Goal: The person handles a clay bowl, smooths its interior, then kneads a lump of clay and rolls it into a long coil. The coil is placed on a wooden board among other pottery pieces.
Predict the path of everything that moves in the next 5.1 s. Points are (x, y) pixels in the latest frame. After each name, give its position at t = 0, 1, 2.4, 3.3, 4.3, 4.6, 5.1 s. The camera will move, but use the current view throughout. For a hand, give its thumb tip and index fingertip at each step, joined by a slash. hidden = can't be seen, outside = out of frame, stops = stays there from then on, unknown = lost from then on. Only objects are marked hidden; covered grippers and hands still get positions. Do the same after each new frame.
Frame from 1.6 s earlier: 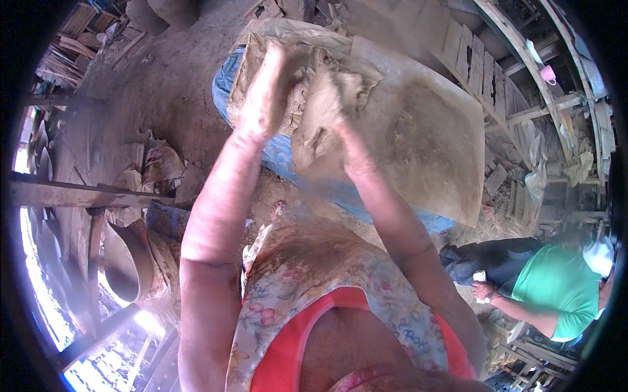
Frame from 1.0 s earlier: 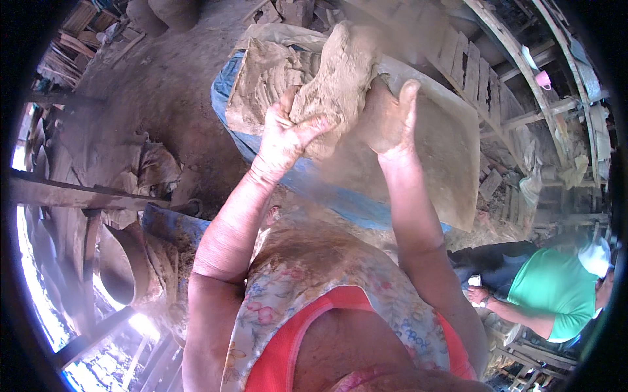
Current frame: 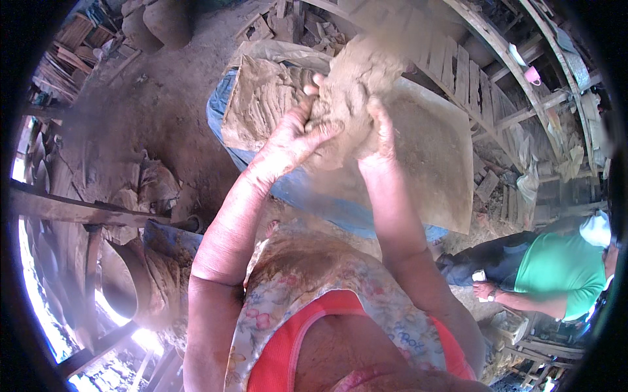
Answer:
hand-sized roll of brown clay: (351, 98) (345, 91) (316, 127) (320, 140) (329, 150) (330, 145) (335, 146)
left hand: (338, 129)/(321, 97) (336, 149)/(314, 124) (315, 153)/(290, 126) (324, 178)/(308, 145) (324, 195)/(316, 154) (332, 188)/(312, 150) (332, 188)/(327, 151)
right hand: (379, 101)/(333, 74) (345, 89)/(343, 73) (346, 104)/(326, 102) (324, 137)/(339, 103) (364, 176)/(346, 147) (349, 126)/(335, 107) (370, 114)/(340, 87)

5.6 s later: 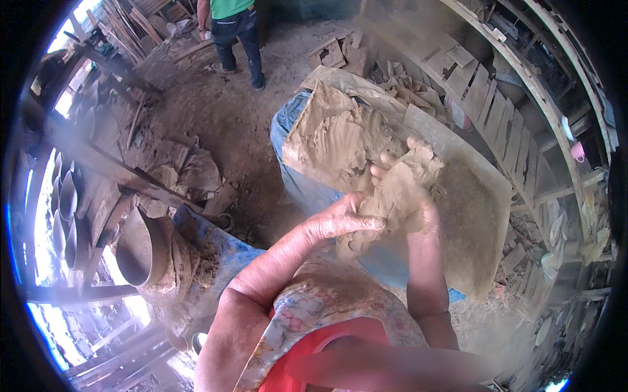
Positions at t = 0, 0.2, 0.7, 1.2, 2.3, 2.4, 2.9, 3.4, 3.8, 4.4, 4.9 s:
hand-sized roll of brown clay: (394, 193) (396, 188) (388, 190) (394, 195) (396, 193) (400, 185) (406, 177) (422, 176) (446, 166) (440, 172) (447, 178)
left hand: (383, 226)/(386, 199) (389, 227)/(376, 169) (393, 219)/(370, 178) (392, 219)/(384, 185) (391, 216)/(389, 181) (391, 226)/(384, 181) (389, 233)/(381, 178) (387, 240)/(385, 174) (398, 239)/(397, 187) (392, 234)/(386, 191) (393, 250)/(392, 182)
right hand: (424, 191)/(404, 144) (410, 173)/(399, 158) (398, 173)/(396, 160) (414, 173)/(413, 140) (419, 171)/(395, 149) (408, 166)/(402, 153) (411, 177)/(399, 149) (431, 174)/(434, 146) (493, 206)/(465, 134) (436, 187)/(434, 154) (450, 187)/(446, 159)

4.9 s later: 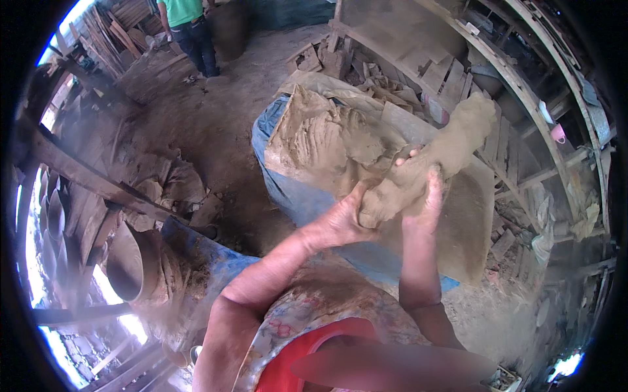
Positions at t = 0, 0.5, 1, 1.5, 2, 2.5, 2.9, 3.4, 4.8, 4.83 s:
hand-sized roll of brown clay: (427, 165) (399, 149) (389, 162) (366, 159) (374, 171) (378, 174) (387, 184) (393, 184) (396, 177) (396, 176)
left hand: (381, 239)/(374, 174) (382, 203)/(371, 163) (367, 202)/(368, 176) (368, 195)/(357, 164) (369, 198)/(368, 181) (368, 212)/(364, 181) (374, 220)/(364, 181) (369, 225)/(367, 197) (387, 214)/(381, 182) (387, 216)/(380, 184)
right hand: (431, 172)/(424, 146) (389, 171)/(387, 139) (393, 175)/(375, 144) (402, 171)/(389, 140) (407, 165)/(390, 136) (408, 167)/(390, 132) (399, 161)/(414, 129) (424, 154)/(433, 120) (398, 181)/(392, 147) (396, 179)/(394, 151)

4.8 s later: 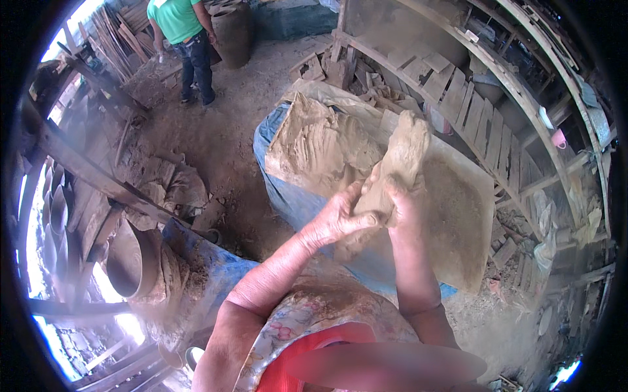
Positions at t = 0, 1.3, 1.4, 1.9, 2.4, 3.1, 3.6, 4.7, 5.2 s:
hand-sized roll of brown clay: (389, 178) (418, 180) (419, 180) (430, 185) (441, 173) (307, 158) (224, 152) (218, 191) (222, 186)
left hand: (379, 217)/(375, 188) (389, 243)/(383, 193) (382, 251)/(383, 201) (380, 254)/(376, 199) (387, 256)/(391, 217) (273, 261)/(281, 216) (205, 253)/(203, 193) (214, 234)/(228, 207) (246, 235)/(229, 214)
right hand: (386, 180)/(386, 153) (410, 198)/(409, 159) (413, 193)/(413, 164) (438, 194)/(433, 164) (461, 218)/(451, 159) (274, 179)/(293, 150) (190, 178)/(229, 133) (206, 187)/(202, 150) (222, 153)/(210, 133)

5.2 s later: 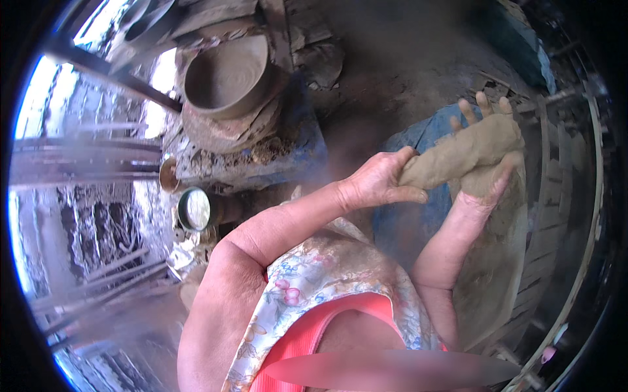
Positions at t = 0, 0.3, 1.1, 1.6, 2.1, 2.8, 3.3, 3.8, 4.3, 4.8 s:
hand-sized roll of brown clay: (459, 153) (434, 165) (392, 169) (379, 175) (363, 166) (339, 195) (326, 214) (315, 216) (320, 242) (326, 225)
left hand: (425, 204)/(417, 163) (402, 204)/(394, 170) (356, 188)/(368, 171) (350, 192)/(360, 177) (340, 184)/(351, 169) (316, 216)/(329, 193) (310, 231)/(321, 205) (299, 234)/(312, 210) (324, 167)/(338, 126) (292, 255)/(315, 208)
right hand: (518, 164)/(493, 106) (476, 141)/(463, 118) (421, 152)/(425, 152) (410, 164)/(408, 162) (390, 153)/(385, 151) (371, 197)/(371, 170) (342, 196)/(348, 198) (343, 258)/(365, 202) (298, 250)/(332, 224) (312, 242)/(341, 212)

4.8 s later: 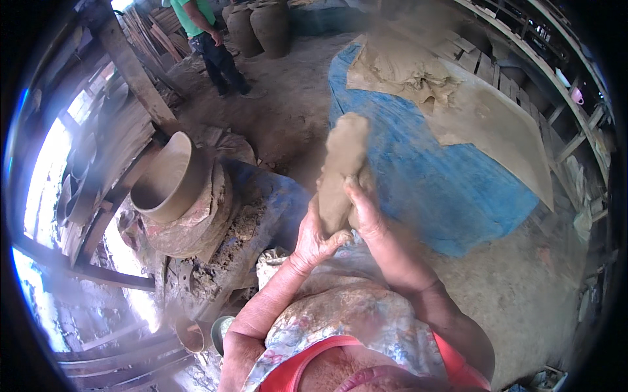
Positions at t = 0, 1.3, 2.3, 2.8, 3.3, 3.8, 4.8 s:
hand-sized roll of brown clay: (341, 171) (297, 197) (311, 158) (309, 162) (285, 158) (279, 152) (291, 182)
left hand: (349, 238)/(322, 191) (299, 242)/(297, 204) (328, 240)/(309, 203) (319, 250)/(303, 220) (315, 259)/(306, 227) (304, 239)/(262, 185) (309, 251)/(294, 221)
right hand: (345, 179)/(339, 152) (277, 218)/(288, 163) (289, 180)/(292, 154) (276, 176)/(283, 155) (264, 192)/(266, 154) (271, 176)/(272, 135) (275, 174)/(272, 127)

